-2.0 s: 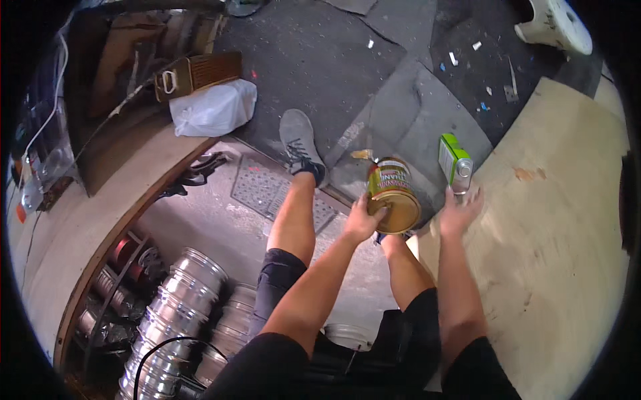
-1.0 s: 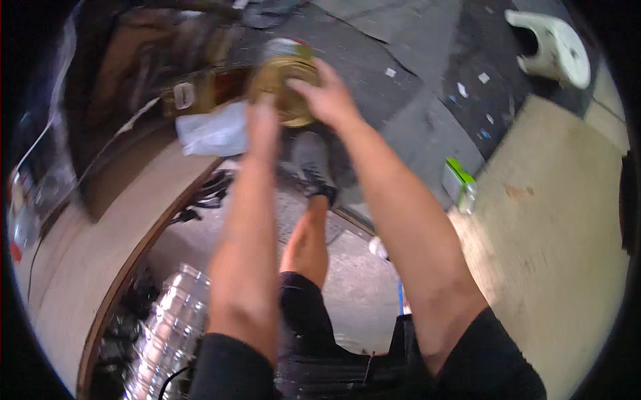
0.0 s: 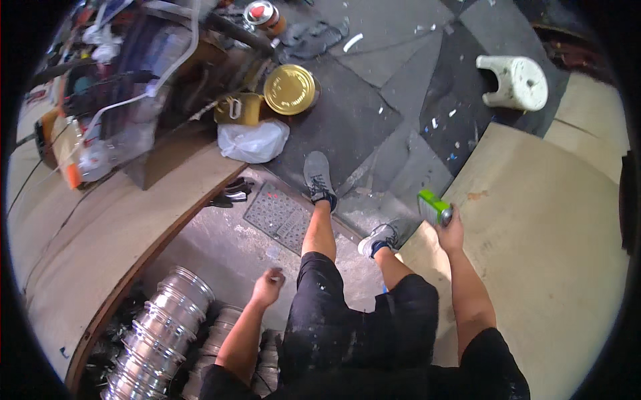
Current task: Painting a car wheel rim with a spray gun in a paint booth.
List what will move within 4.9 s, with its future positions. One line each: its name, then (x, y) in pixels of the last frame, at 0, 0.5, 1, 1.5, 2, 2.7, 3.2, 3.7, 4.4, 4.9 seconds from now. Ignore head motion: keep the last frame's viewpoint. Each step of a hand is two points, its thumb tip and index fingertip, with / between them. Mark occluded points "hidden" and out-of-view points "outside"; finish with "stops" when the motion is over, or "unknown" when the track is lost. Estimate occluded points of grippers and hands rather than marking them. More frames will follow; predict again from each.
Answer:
green rectangular tin: (435, 208) (489, 222) (494, 157) (493, 108) outside hidden hidden hidden hidden hidden
left hand: (282, 278)/(281, 273) (239, 228)/(240, 219) (229, 231)/(227, 215) (263, 47)/(262, 36) outside unknown
right hand: (438, 224)/(454, 203) (494, 249)/(519, 215) (497, 188)/(518, 158) (496, 133)/(515, 103) (512, 9)/(525, 1) unknown

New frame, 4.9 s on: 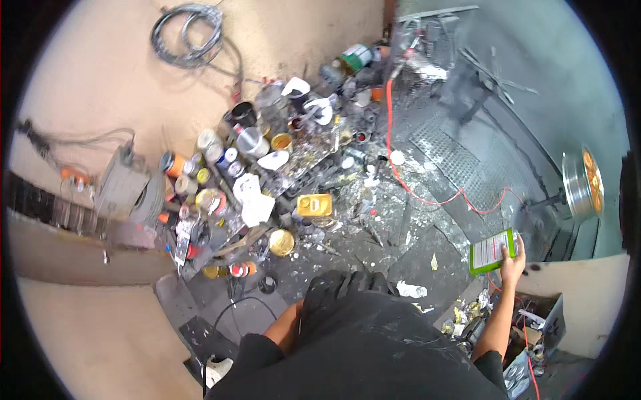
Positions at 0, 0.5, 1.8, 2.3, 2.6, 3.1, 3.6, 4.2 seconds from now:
green rectangular tin: (493, 251) (492, 247) (425, 197) (422, 193) (446, 210) (470, 239) (496, 277) (505, 288)
left hand: (324, 301)/(326, 307) (331, 251)/(327, 251) (419, 193)/(424, 184) (381, 164)/(381, 151) (312, 168)/(306, 167) (356, 208)/(354, 207) (426, 258)/(432, 252) (489, 275)/(505, 272)
right hand: (502, 248)/(515, 233) (500, 246)/(514, 232) (421, 212)/(437, 182) (425, 203)/(447, 179) (449, 222)/(472, 199) (459, 247)/(485, 239) (486, 285)/(506, 276) (495, 293)/(514, 288)

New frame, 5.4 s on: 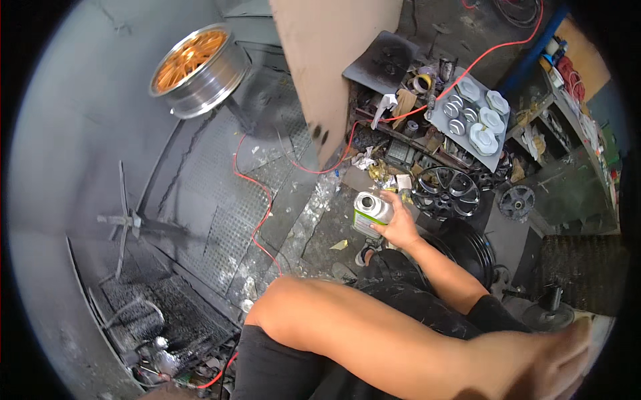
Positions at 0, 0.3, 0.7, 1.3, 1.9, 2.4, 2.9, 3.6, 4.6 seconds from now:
green rectangular tin: (372, 213) (400, 192) (423, 180) (429, 197) (422, 229) (427, 234) (421, 240) (423, 241) (418, 261)
spray gun with black cup: (442, 78) (442, 78) (442, 78) (442, 78) (442, 78) (436, 86) (429, 57) (415, 62) (404, 97)
right hand: (374, 226)/(385, 193) (400, 206)/(412, 179) (420, 193)/(432, 174) (419, 201)/(444, 205) (413, 233)/(441, 243) (421, 239)/(446, 250) (414, 245)/(439, 255) (416, 247)/(441, 258) (412, 267)/(437, 275)

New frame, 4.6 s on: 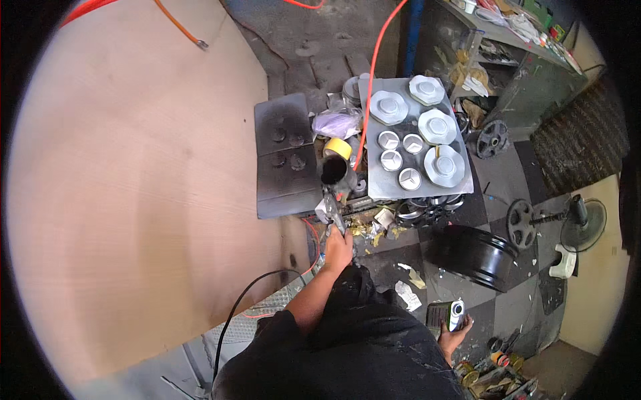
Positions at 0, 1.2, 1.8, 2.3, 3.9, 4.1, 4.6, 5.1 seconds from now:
green rectangular tin: (446, 315) (449, 350) (445, 351) (444, 350) (424, 345) (429, 359) (413, 388) outside
spray gun with black cup: (334, 195) (332, 80) (342, 80) (342, 80) (342, 80) hidden hidden hidden
white paper paint strainer: hidden hidden hidden hidden hidden (311, 98) (491, 289) (474, 374)
left hand: (349, 233)/(339, 229) (329, 99)/(321, 101) (330, 92)/(327, 91) (341, 126)/(341, 130) (331, 123)/(320, 121) (309, 100)/(304, 81) (496, 270)/(498, 270) (475, 371)/(475, 365)
right hand: (443, 324)/(469, 315) (460, 355)/(471, 372) (453, 358)/(465, 371) (449, 354)/(459, 371) (427, 350)/(437, 367) (420, 353)/(433, 370) (404, 385)/outside outside

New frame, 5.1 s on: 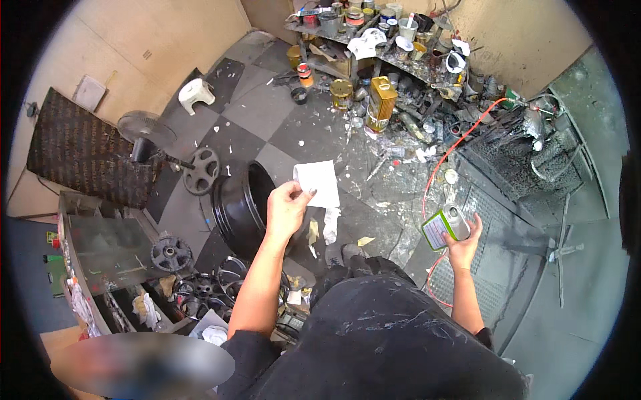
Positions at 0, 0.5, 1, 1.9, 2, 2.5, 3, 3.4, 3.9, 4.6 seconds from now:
green rectangular tin: (446, 227) (425, 224) (404, 195) (428, 213) (434, 214) (504, 209) (550, 213) (571, 186) (583, 151) (582, 130)
white paper paint strainer: (317, 184) (320, 270) (271, 384) (250, 334) (257, 304) (382, 179) (532, 123) (572, 117) stops
left hand: (313, 192)/(309, 195) (311, 271)/(303, 256) (274, 388)/(256, 393) (256, 339)/(250, 331) (268, 316)/(267, 309) (364, 193)/(372, 191) (516, 124)/(521, 124) (562, 116)/(565, 118) stops
right hand: (444, 235)/(474, 213) (432, 220)/(453, 196) (409, 187)/(416, 158) (438, 210)/(454, 182) (444, 216)/(465, 188) (495, 219)/(523, 206) (544, 217)/(556, 221) (567, 191)/(577, 195) (581, 156)/(592, 158) (579, 136)/(589, 133)

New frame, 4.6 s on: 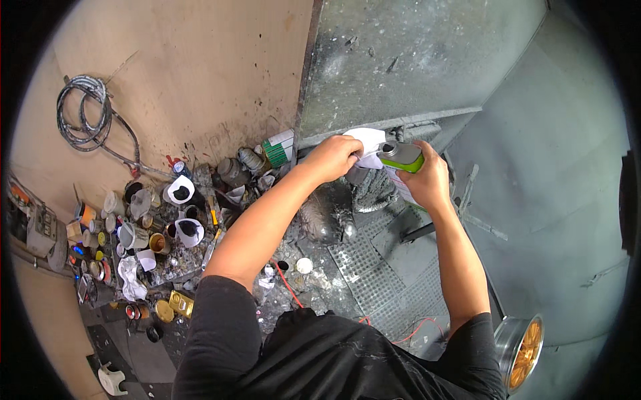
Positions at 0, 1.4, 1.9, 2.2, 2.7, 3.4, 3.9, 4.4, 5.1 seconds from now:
green rectangular tin: (404, 168) (421, 177) (400, 250) (351, 302) (254, 305) (185, 254) (183, 259) stops
left hand: (356, 158)/(360, 154) (322, 323)/(321, 319) (318, 382)/(314, 380) outside outside (358, 399)/(359, 398) outside outside outside
right hand: (403, 173)/(416, 143) (418, 156)/(424, 129) (402, 222)/(405, 187) (350, 280)/(343, 253) (258, 286)/(250, 261) (197, 244)/(194, 230) (202, 265)/(207, 248) (256, 369)/(262, 359) outside

